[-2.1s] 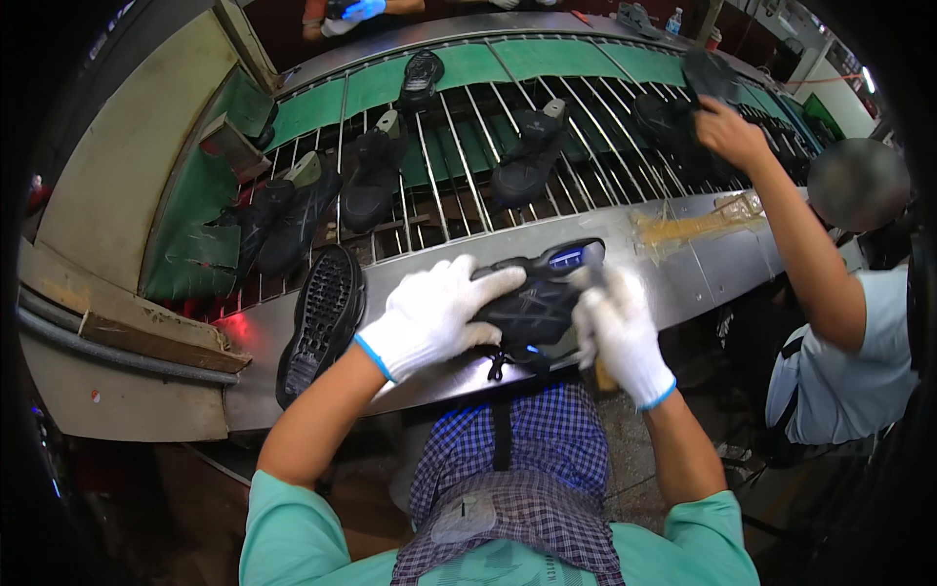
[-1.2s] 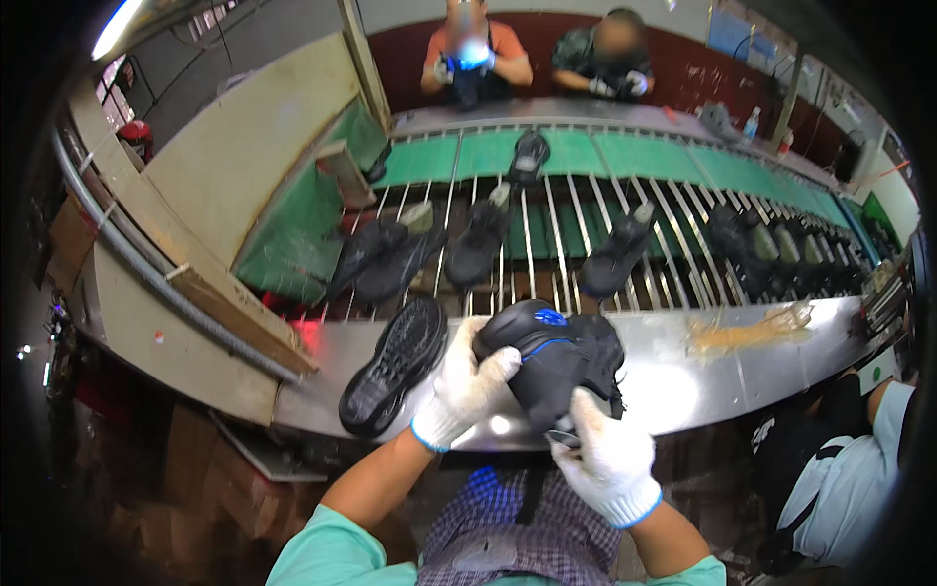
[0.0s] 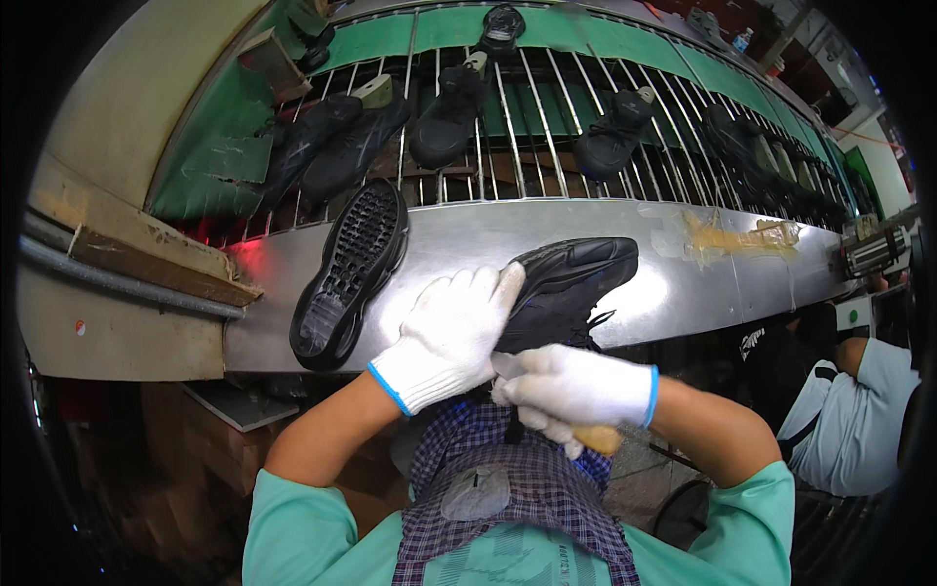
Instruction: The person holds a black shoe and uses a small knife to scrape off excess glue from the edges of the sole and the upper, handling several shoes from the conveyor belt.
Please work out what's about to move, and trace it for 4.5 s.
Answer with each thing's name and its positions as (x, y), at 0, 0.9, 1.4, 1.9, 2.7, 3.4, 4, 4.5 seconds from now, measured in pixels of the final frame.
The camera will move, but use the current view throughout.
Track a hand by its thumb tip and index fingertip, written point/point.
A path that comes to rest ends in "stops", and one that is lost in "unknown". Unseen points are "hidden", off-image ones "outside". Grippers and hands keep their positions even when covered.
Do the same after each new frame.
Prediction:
black sneaker with sole: (556, 297) (560, 262) (713, 134) (713, 134) (713, 134) (713, 134) hidden hidden
small knife with wooden handle: (556, 407) (710, 251) stops
black rubber sole: (348, 272) (348, 272) (348, 272) (348, 272) (333, 280) (531, 407) (557, 369) (539, 327)
black shoe upper on last: (612, 135) (612, 135) (612, 135) (632, 125) (567, 397) (581, 438) (546, 443) (516, 405)
left hand: (508, 357)/(511, 269) (577, 358)/(509, 249) (488, 316)/(460, 281) (486, 308)/(459, 274) (359, 203)/(333, 160) (526, 381)/(553, 343) (547, 459)/(554, 370) (530, 417)/(512, 316)
right hand: (506, 390)/(509, 408) (603, 270)/(631, 216) (728, 182)/(764, 167) (638, 112)/(633, 109) (597, 380)/(559, 373) (608, 407)/(556, 406) (587, 426)/(544, 416) (550, 415)/(549, 373)

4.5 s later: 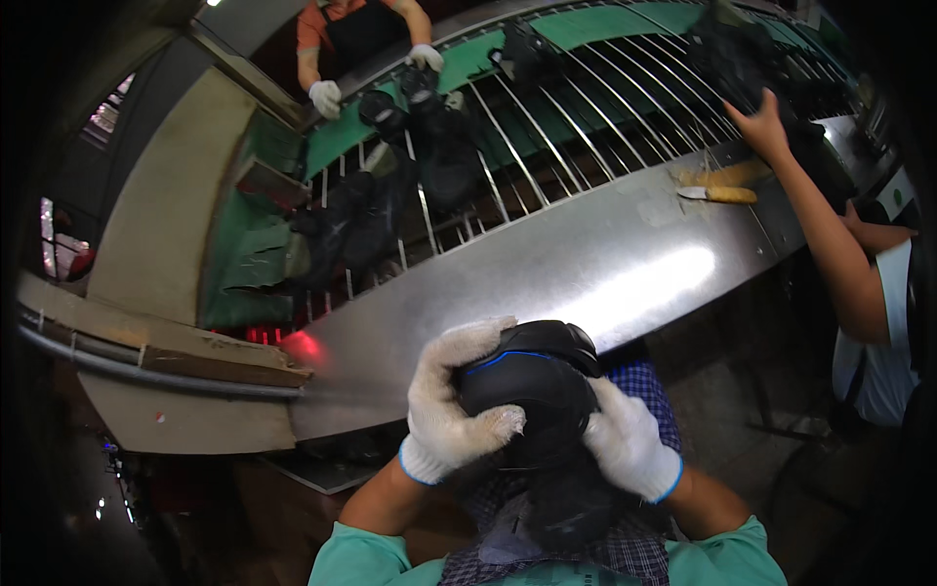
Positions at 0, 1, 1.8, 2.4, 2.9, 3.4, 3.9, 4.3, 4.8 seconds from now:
black rubber sole: (553, 337) (521, 395) (520, 416) (611, 372) (584, 384) (610, 368) (574, 399) (601, 393) (597, 462)
black shoe upper on last: (539, 418) (512, 474) (502, 482) (629, 456) (597, 480) (595, 483) (594, 477) (611, 466) (580, 422)
left hand: (523, 424)/(490, 336) (488, 455)/(481, 372) (456, 444)/(456, 379) (586, 417)/(570, 369) (568, 398)/(552, 360) (575, 417)/(569, 384) (560, 440)/(579, 378) (556, 485)/(574, 432) (477, 386)/(531, 391)
right hand: (573, 421)/(575, 379) (568, 443)/(556, 390) (571, 478)/(539, 458) (621, 435)/(643, 302) (584, 430)/(601, 316) (607, 423)/(596, 355) (610, 456)/(595, 369) (618, 412)/(629, 327) (606, 497)/(621, 428)

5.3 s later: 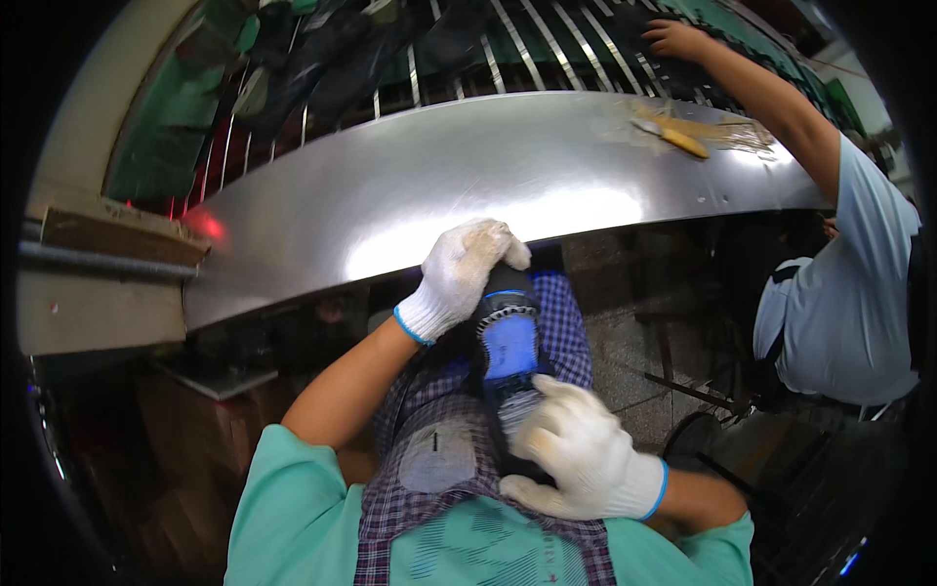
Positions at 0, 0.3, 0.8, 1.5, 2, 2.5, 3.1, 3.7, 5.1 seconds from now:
small knife with wooden handle: (672, 138) (672, 138) (672, 138) (672, 138) (672, 138) (672, 138) (672, 138) (672, 138) (403, 203)
black rubber sole: (520, 418) (508, 385) (518, 380) (541, 393) (563, 251) (568, 13) (598, 153) (632, 172) (395, 137)
black shoe upper on last: (508, 337) (508, 349) (497, 296) (523, 333) (504, 335) (510, 80) (565, 194) (539, 201) (375, 198)
left hand: (503, 231)/(519, 260) (514, 298)/(517, 274) (506, 404)/(498, 346) (511, 411)/(499, 345) (447, 368)/(466, 246) (526, 156)/(452, 39) (623, 285)/(655, 247) (523, 275)/(528, 204) (366, 254)/(339, 171)
right hand: (508, 474)/(527, 442) (502, 413)/(524, 396) (506, 424)/(531, 340) (549, 389)/(546, 332) (515, 365)/(492, 297) (587, 41)/outside (682, 206)/(700, 161) (680, 218)/(674, 182) (380, 194)/(398, 207)

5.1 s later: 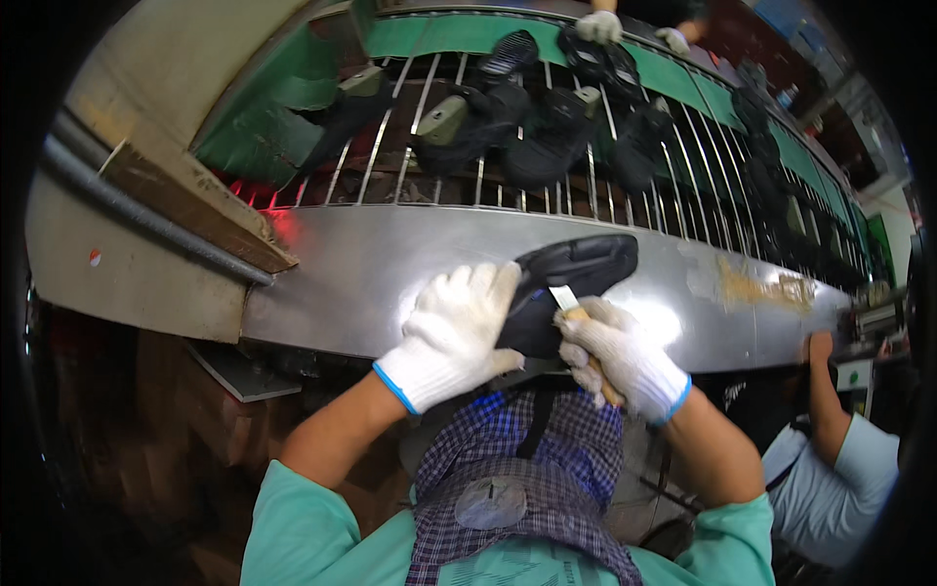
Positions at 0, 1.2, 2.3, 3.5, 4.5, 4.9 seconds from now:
small knife with wooden handle: (586, 340) (652, 270) (752, 382) hidden (703, 341) (667, 284)
black rubber sole: (574, 261) (526, 278) (684, 316) (653, 298) (629, 299) (621, 284)
black shoe upper on last: (539, 311) (529, 324) (652, 341) (617, 323) (593, 326) (586, 316)
left hand: (511, 356)/(511, 271) (468, 391)/(416, 334) (694, 428)/(718, 405) (661, 423)/(676, 401) (646, 421)/(666, 406) (647, 415)/(666, 396)
right hand: (560, 319)/(559, 327) (629, 293)/(634, 232) (721, 384)/(745, 354) (687, 405)/(696, 367) (667, 362)/(683, 344) (641, 329)/(662, 306)

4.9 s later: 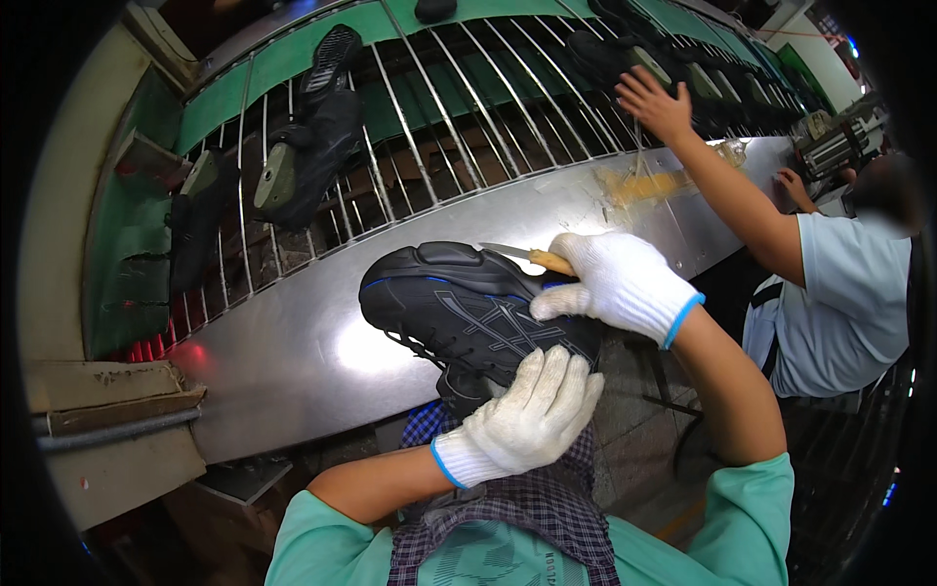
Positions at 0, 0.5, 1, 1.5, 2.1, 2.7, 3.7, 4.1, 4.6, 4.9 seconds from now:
small knife with wooden handle: (536, 258) (474, 273) (399, 224) (554, 216) stops
black rubber sole: (495, 270) (473, 294) (523, 317) (464, 312) (568, 218) (563, 269) (485, 319) (477, 325) (587, 122) (600, 46)
black shoe upper on last: (468, 322) (434, 344) (421, 341) (403, 381) (437, 287) (429, 372) (432, 395) (418, 388) (523, 135) (565, 45)
left hand: (581, 396)/(593, 372) (518, 436)/(533, 416) (502, 422)/(524, 397) (441, 447)/(463, 427) (427, 321)/(410, 185) (458, 382)/(427, 310) (442, 443)/(458, 418) (438, 459)/(440, 384) (266, 381)/(232, 356) (251, 324)/(224, 300)
right hand: (533, 312)/(560, 266) (481, 326)/(474, 285) (402, 271)/(446, 237) (512, 345)/(484, 326) (526, 295)/(533, 208) (548, 336)/(582, 256) (548, 351)/(502, 343) (541, 363)/(470, 357) (633, 134)/(591, 133) (550, 89)/(558, 60)

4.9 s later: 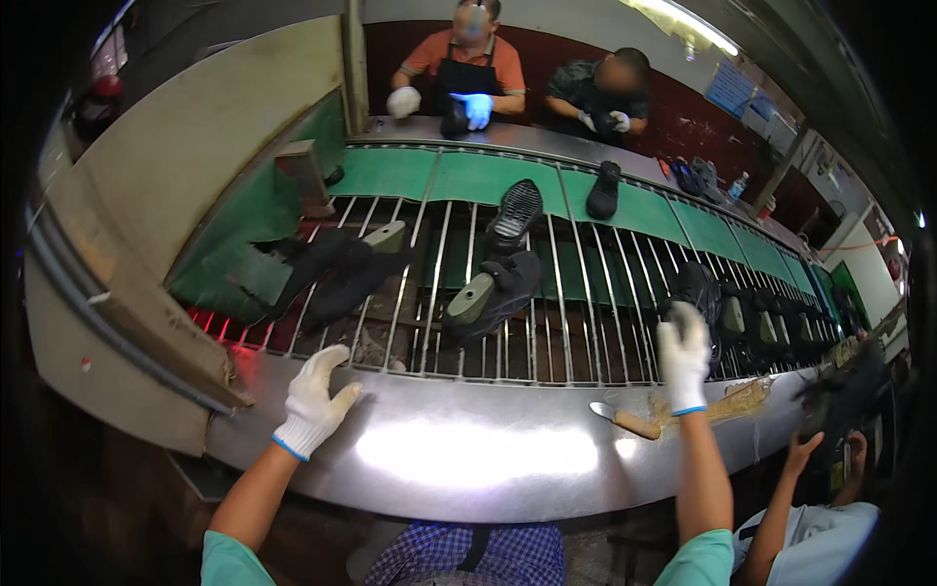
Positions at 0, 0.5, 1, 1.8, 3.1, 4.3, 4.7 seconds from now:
black rubber sole: (709, 297) (726, 312) (726, 312) (726, 312) (726, 312) (726, 312) hidden
black shoe upper on last: (693, 300) (722, 321) stops
black rubber sole: (514, 214) (514, 214) (540, 246) (506, 365) (460, 416) (431, 391) (470, 431)
black rubber sole: hidden hidden hidden (400, 184) (325, 419) (297, 391) (297, 391)
black shoe upper on last: (492, 294) (492, 294) (492, 294) (492, 294) (528, 279) (604, 578) (605, 579)
left hand: (355, 388)/(341, 352) (465, 261)/(489, 233) (531, 308)/(543, 271) (382, 210)/(373, 192) (359, 513)/(329, 492) (415, 328)/(400, 328) (447, 333)/(463, 331)
right hand: (666, 325)/(679, 302) (503, 344)/(502, 333) (543, 314)/(524, 310) (538, 344)/(534, 317) (479, 290)/(547, 270) (627, 573)/(568, 567) (631, 572)/(566, 568)

